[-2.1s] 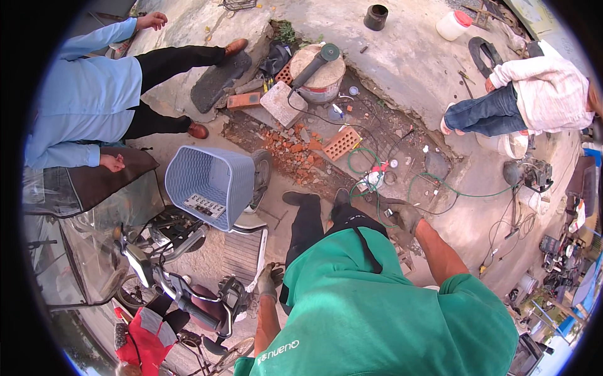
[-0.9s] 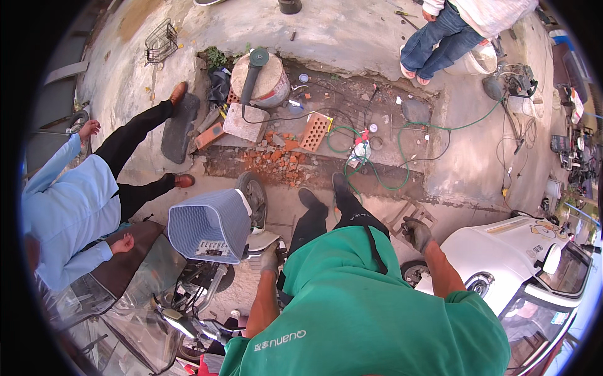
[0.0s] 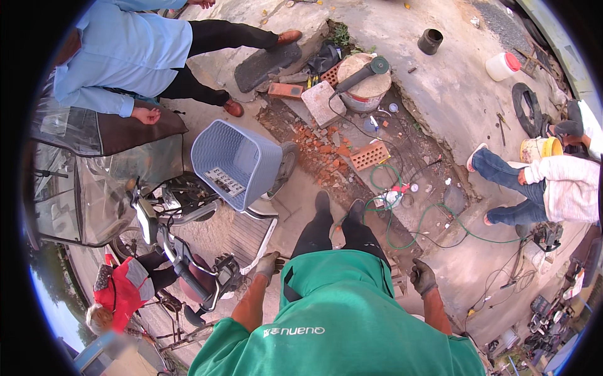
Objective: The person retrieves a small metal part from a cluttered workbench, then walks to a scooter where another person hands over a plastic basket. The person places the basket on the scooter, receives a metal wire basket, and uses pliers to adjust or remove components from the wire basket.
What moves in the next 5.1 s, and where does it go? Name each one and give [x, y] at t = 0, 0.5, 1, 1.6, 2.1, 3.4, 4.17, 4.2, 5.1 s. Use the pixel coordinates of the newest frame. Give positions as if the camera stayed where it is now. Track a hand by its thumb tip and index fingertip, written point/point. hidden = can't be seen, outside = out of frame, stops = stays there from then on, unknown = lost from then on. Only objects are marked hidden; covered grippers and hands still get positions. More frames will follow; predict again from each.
black metal wire basket: outside outside outside outside outside outside [388, 73] [394, 74] [404, 87]
left hand: [277, 252]/[280, 254] [292, 287]/[296, 288] [288, 258]/[290, 256] [306, 186]/[305, 181] [324, 166]/[322, 164] [253, 39]/[255, 42] [274, 15]/[276, 15] [276, 11]/[279, 11] [293, 14]/[295, 6]
right hand: [418, 264]/[414, 260] [426, 235]/[421, 233] [420, 247]/[416, 241] [415, 241]/[409, 239] [374, 40]/[363, 40] outside [295, 13]/[284, 18] [294, 14]/[281, 17] [300, 5]/[301, 14]

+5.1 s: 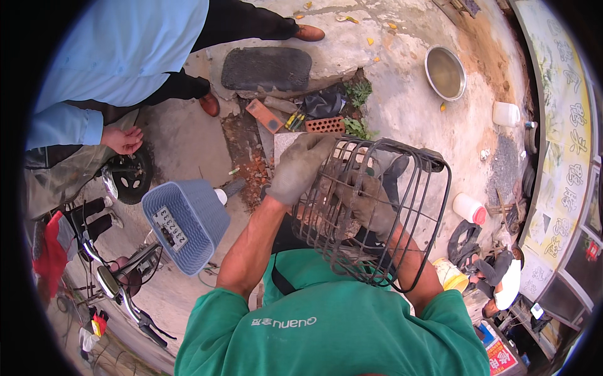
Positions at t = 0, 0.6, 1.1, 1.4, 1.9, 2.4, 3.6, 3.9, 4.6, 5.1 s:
black metal wire basket: [369, 209] [361, 214] [335, 228] [321, 248] [322, 272] [333, 309] [324, 274] [306, 268] [310, 272] [315, 279]
left hand: [324, 155]/[335, 136] [320, 167]/[329, 150] [298, 185]/[303, 176] [291, 197]/[300, 187] [323, 234]/[319, 220] [352, 289]/[354, 280] [288, 285]/[287, 270] [265, 285]/[263, 275] [267, 298]/[267, 288] [271, 298]/[271, 290]
right hand: [338, 189]/[330, 185] [335, 207]/[331, 190] [303, 227]/[297, 214] [288, 235]/[288, 225] [316, 268]/[317, 259] [345, 310]/[342, 304] [289, 293]/[287, 276] [269, 298]/[264, 281] [277, 296]/[275, 278] [276, 304]/[276, 292]

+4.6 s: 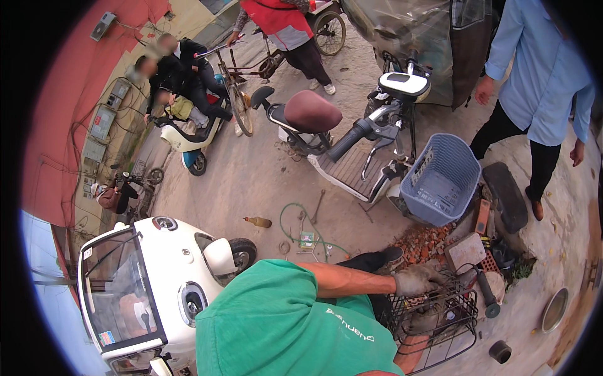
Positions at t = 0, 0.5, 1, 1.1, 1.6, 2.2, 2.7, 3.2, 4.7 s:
black metal wire basket: [432, 318] [432, 325] [437, 317] [438, 316] [436, 307] [435, 311] [434, 318] [432, 309] outside
left hand: [436, 288]/[440, 283] [436, 292]/[441, 288] [430, 284]/[435, 280] [431, 284]/[434, 279] [428, 282]/[434, 277] [423, 285]/[432, 280] [309, 252]/[303, 253] [297, 253]/[288, 256] [414, 291]/[418, 289]
right hand: [424, 298]/[437, 288] [429, 301]/[434, 295] [425, 294]/[429, 283] [424, 293]/[426, 284] [419, 291]/[426, 280] [427, 297]/[427, 282] [437, 297]/[430, 286] [431, 293]/[425, 283] [417, 374]/[419, 365]

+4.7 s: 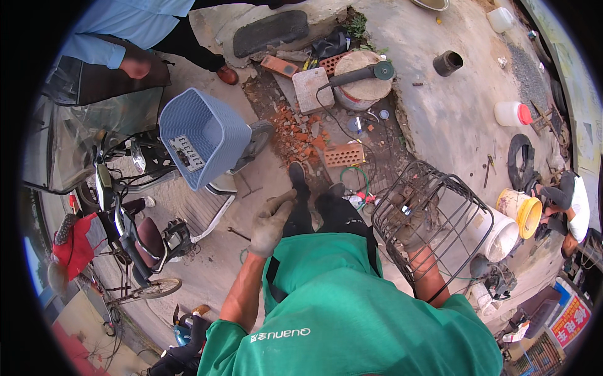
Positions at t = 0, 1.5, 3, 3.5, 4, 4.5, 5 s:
black metal wire basket: [430, 226] [382, 223] [536, 133] [561, 154] [569, 121] [552, 39] hidden
yellow-handled pliers: [314, 64] [311, 65] [312, 53] [370, 78] [383, 76] [418, 102] [452, 110]
yellow-handled screwdriver: [307, 65] [310, 58] [374, 33] [480, 50] [491, 31] [507, 26] [547, 104]
left hand: [288, 204]/[293, 193] [316, 74]/[301, 65] [331, 48]/[332, 54] [420, 62]/[422, 67] [440, 48]/[441, 55] [479, 63]/[479, 66] [527, 123]/[522, 119]
right hand: [417, 201]/[406, 195] [352, 222]/[352, 215] [523, 116]/[519, 114] [549, 134]/[547, 130] [556, 101]/[551, 97] [536, 30]/[533, 30] outside

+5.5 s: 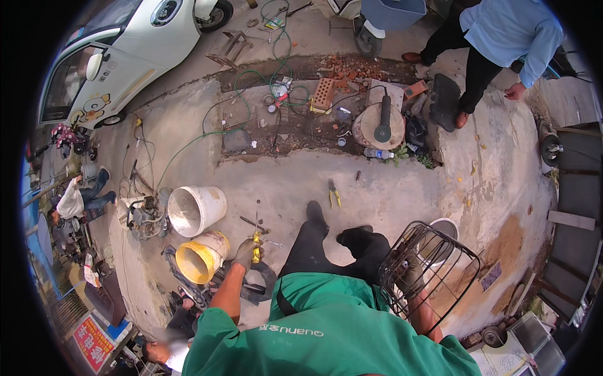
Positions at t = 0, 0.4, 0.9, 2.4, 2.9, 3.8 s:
black metal wire basket: [427, 273] [396, 196] [338, 148] [315, 144] [300, 146] [284, 140]
yellow-handled screwdriver: [256, 243] [264, 235] [270, 204] hidden hidden hidden
left hand: [258, 244]/[261, 243] [267, 244]/[268, 240] [272, 211]/[270, 208] [299, 148]/[302, 149] [285, 154]/[285, 151] [270, 146]/[273, 147]
right hand: [407, 249]/[400, 249] [361, 181]/[356, 186] [315, 144]/[314, 150] [298, 152]/[299, 151] [358, 116]/[358, 110] [337, 156]/[341, 156]

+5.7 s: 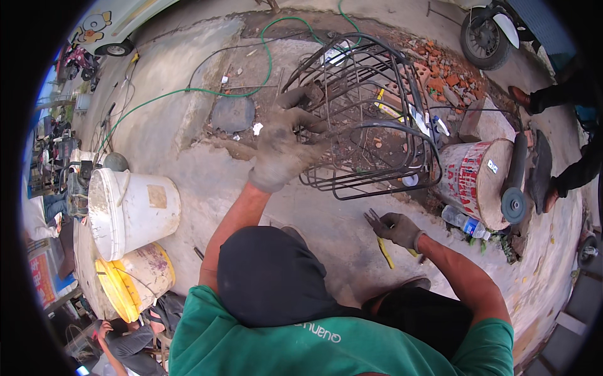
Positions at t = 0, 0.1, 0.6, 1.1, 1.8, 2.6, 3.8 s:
black metal wire basket: [358, 118] [362, 120] [380, 153] [344, 147] [363, 170] [366, 175] [382, 195]
yellow-handled pliers: [386, 235] [397, 218] [400, 189] [395, 189] [369, 192] [372, 195] [382, 203]
left hand: [325, 139]/[315, 125] [328, 144]/[320, 130] [333, 152]/[329, 137] [296, 136]/[301, 98] [328, 165]/[331, 129] [321, 156]/[327, 126] [338, 184]/[356, 132]
right hand: [376, 234]/[381, 227] [390, 211]/[391, 209] [389, 180]/[389, 171] [381, 186]/[372, 185] [371, 228]/[359, 211] [372, 230]/[359, 206] [378, 228]/[374, 223]

